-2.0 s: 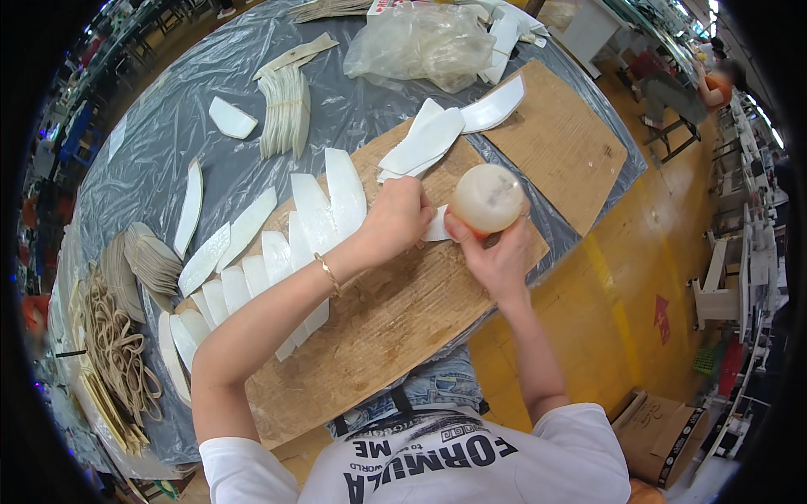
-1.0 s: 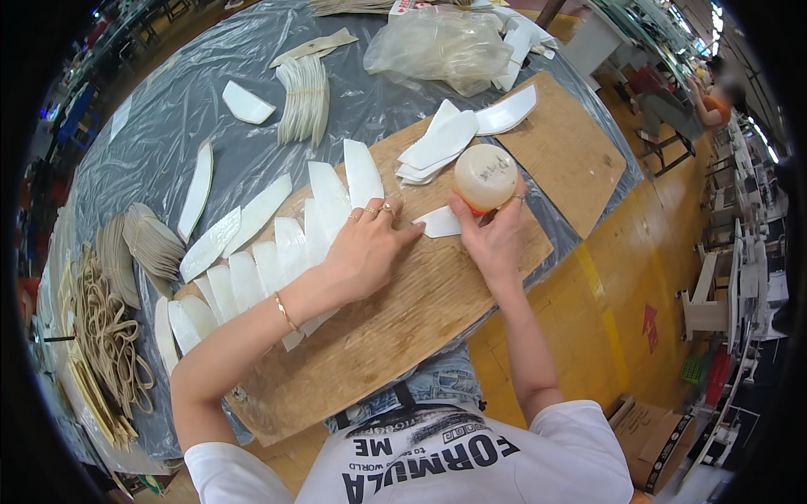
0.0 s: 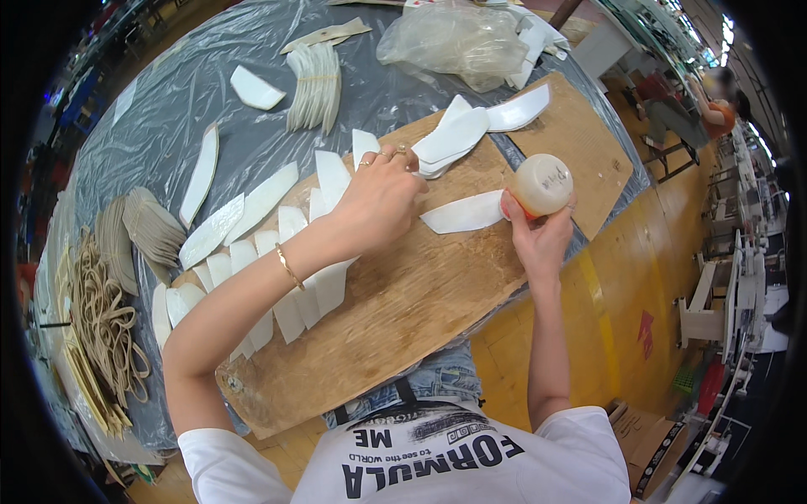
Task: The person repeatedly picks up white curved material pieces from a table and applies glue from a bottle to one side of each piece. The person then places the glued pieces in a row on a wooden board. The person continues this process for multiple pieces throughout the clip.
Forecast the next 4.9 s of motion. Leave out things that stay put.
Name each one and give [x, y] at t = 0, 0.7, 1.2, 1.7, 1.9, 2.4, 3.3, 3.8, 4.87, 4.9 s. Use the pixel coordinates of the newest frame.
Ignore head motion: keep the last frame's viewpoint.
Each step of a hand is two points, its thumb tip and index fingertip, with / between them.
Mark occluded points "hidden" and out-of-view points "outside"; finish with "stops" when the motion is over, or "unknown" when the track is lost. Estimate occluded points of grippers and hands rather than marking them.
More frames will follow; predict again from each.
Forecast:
glue bottle with red band: [540, 186] [511, 207] [592, 222] [586, 220] [581, 217] [590, 205] [609, 238] [608, 243] [562, 214] [556, 213]
white curved piece: [467, 212] [467, 213] [489, 216] [249, 174] [257, 190] [125, 317] [383, 172] [387, 185] stops
left hand: [399, 196]/[419, 191] [431, 198]/[432, 198] [456, 205]/[449, 200] [237, 174]/[228, 178] [241, 183]/[232, 185] [122, 338]/[122, 335] [373, 198]/[369, 185] [411, 148]/[406, 133] [440, 287]/[432, 286] [439, 286]/[431, 286]
right hand: [504, 198]/[553, 173] [484, 227]/[534, 189] [577, 219]/[591, 209] [582, 218]/[581, 209] [578, 218]/[581, 207] [596, 204]/[583, 196] [616, 240]/[609, 225] [615, 244]/[609, 231] [542, 227]/[561, 203] [534, 227]/[557, 201]

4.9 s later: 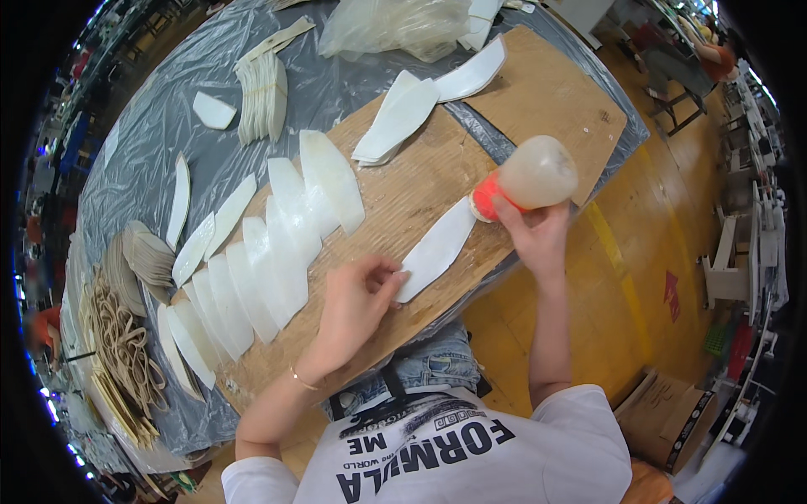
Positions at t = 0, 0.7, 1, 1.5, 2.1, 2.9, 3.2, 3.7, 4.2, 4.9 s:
glue bottle with red band: [525, 180] [462, 266] [488, 213] [437, 243] [507, 215] [557, 240] [564, 238] [475, 115] [405, 123] [599, 168]
white curved piece: [436, 248] [429, 248] [431, 258] [409, 277] [436, 249] [443, 244] [441, 245] [437, 248] [320, 196] [379, 142]
small stack of white curved pieces: [396, 120] [396, 120] [396, 120] [396, 120] [396, 120] [396, 120] [396, 120] [396, 120] [427, 156] [441, 140]
left hand: [403, 276]/[398, 276] [401, 301]/[394, 284] [394, 322]/[390, 297] [370, 318]/[375, 297] [399, 224]/[410, 220] [424, 235]/[418, 232] [424, 232]/[417, 231] [430, 235]/[419, 239] [302, 191]/[300, 203] [359, 136]/[347, 135]
right hand: [499, 200]/[526, 167] [434, 287]/[467, 230] [451, 238]/[487, 197] [404, 272]/[439, 222] [471, 232]/[505, 198] [571, 259]/[548, 220] [585, 249]/[563, 214] [483, 110]/[451, 104] [394, 120]/[397, 130] [632, 171]/[559, 129]

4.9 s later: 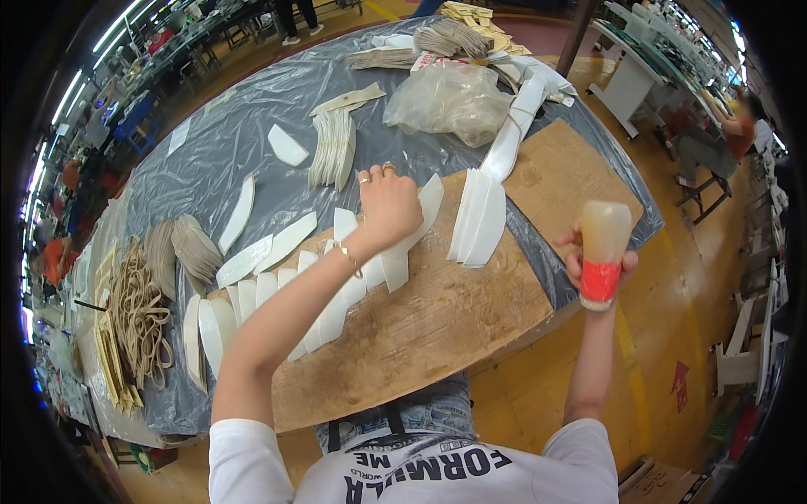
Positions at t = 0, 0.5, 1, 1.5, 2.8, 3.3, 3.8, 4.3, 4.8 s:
glue bottle with red band: [603, 253] [612, 289] [601, 293] [641, 331] [625, 323] [530, 271] [467, 313] [516, 268] [409, 325]
white curved piece: hidden hidden hidden hidden [550, 275] [440, 314] [420, 324] [430, 318] [446, 306]
small stack of white curved pieces: [478, 218] [478, 218] [478, 219] [533, 212] [543, 211] stops
left hand: [410, 203]/[399, 200] [407, 200]/[407, 207] [472, 201]/[450, 150] [533, 217]/[520, 179] [534, 279]/[533, 267] [415, 347]/[420, 325] [392, 345]/[406, 328] [379, 357]/[388, 339] [327, 343]/[335, 329]
right hand: [631, 255]/[574, 219] [634, 297]/[590, 255] [630, 302]/[577, 259] [658, 350]/[633, 294] [636, 339]/[615, 290] [500, 288]/[543, 258] [439, 327]/[486, 286] [484, 282]/[533, 252] [393, 346]/[421, 299]

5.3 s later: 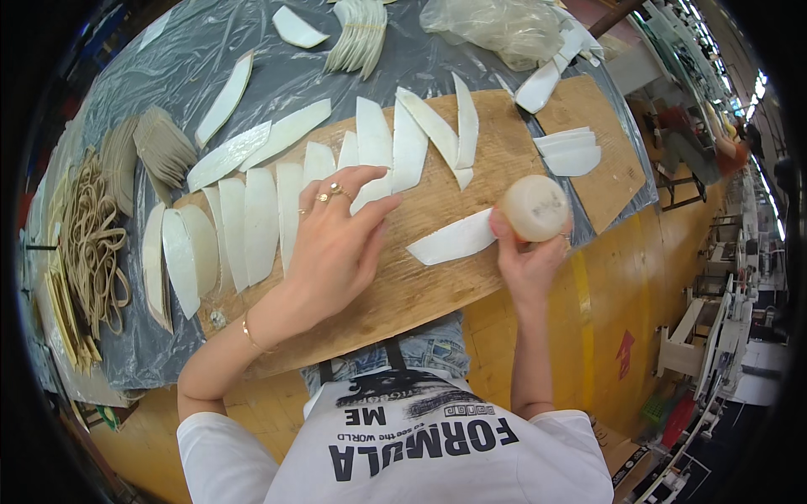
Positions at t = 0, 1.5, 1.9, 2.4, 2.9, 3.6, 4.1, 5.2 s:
glue bottle with red band: [532, 210] [457, 221] [588, 194] [574, 211] [565, 212] [567, 212] [566, 217] [558, 215]
white curved piece: [456, 237] [472, 190] [461, 203] [445, 207] [447, 216] [486, 85] [474, 95] [474, 95]
left hand: [373, 227]/[393, 202] [394, 300]/[404, 269] [422, 276]/[424, 238] [427, 181]/[428, 183] [437, 198]/[429, 201] [470, 73]/[457, 76] [483, 83]/[501, 69] [396, 262]/[389, 242]
right hand: [489, 225]/[543, 198] [448, 243]/[486, 191] [577, 199]/[616, 181] [593, 221]/[574, 196] [585, 223]/[567, 198] [588, 221]/[571, 198] [589, 227]/[569, 200] [565, 223]/[563, 199]

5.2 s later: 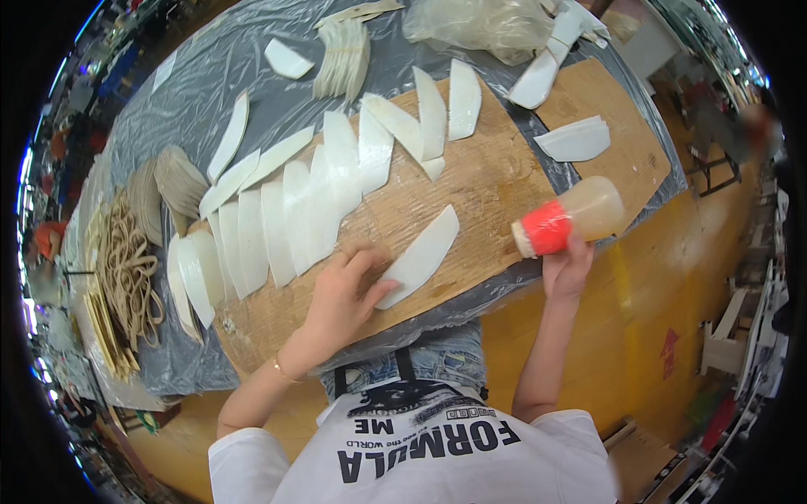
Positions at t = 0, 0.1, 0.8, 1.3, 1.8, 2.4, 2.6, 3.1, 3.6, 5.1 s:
glue bottle with red band: [569, 218] [546, 217] [435, 291] [475, 195] [403, 297] [443, 226] [379, 311] [497, 237] [560, 223] [581, 224]
white curved piece: [420, 257] [417, 257] [407, 253] [404, 268] [419, 244] [396, 272] [410, 253] [414, 258] [427, 256] [490, 105]
small stack of white curved pieces: [575, 140] [575, 140] [575, 140] [575, 140] [575, 140] [575, 140] [575, 140] [575, 140] [575, 140] [592, 128]
left hand: [393, 280]/[385, 261] [390, 282]/[382, 260] [392, 323]/[388, 294] [384, 332]/[377, 308] [297, 322]/[295, 305] [369, 245]/[380, 233] [352, 206]/[366, 197] [403, 240]/[404, 229] [415, 249]/[407, 251] [579, 145]/[573, 132]
right hand: [574, 227]/[574, 199] [532, 231]/[555, 198] [415, 305]/[442, 251] [438, 227]/[480, 176] [393, 316]/[406, 256] [413, 256]/[451, 197] [374, 325]/[381, 267] [461, 264]/[491, 218] [574, 233]/[562, 204] [606, 238]/[575, 199]

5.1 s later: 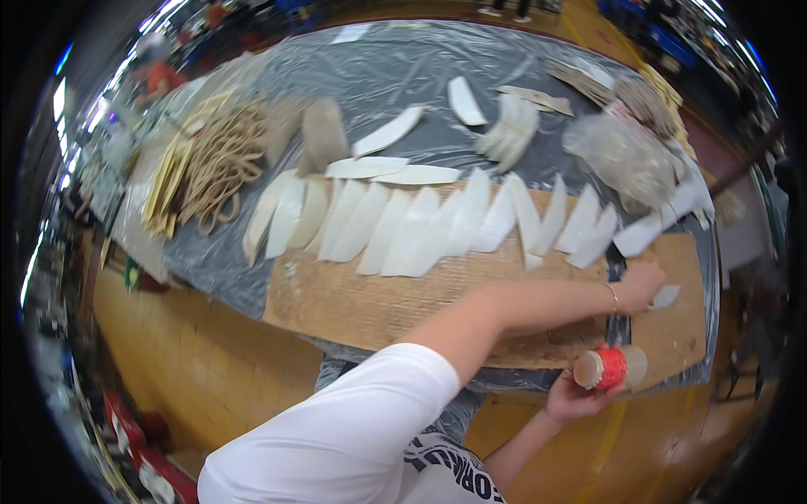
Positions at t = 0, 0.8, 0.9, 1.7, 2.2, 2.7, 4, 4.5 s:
glue bottle with red band: [610, 368] [612, 369] [612, 367] [612, 327] [591, 367] [596, 356] [648, 351] [643, 346]
left hand: [644, 304]/[645, 292] [574, 336]/[593, 301] [541, 343]/[558, 308] [365, 325]/[332, 270] [378, 375]/[338, 325] [353, 310]/[333, 270] unknown
right hand: [622, 388]/[617, 346] [627, 390]/[624, 346] [628, 389]/[624, 346] [629, 336]/[623, 311] [587, 379]/[612, 349] [616, 376]/[611, 326] [669, 345]/[653, 343] [668, 343]/[658, 340]

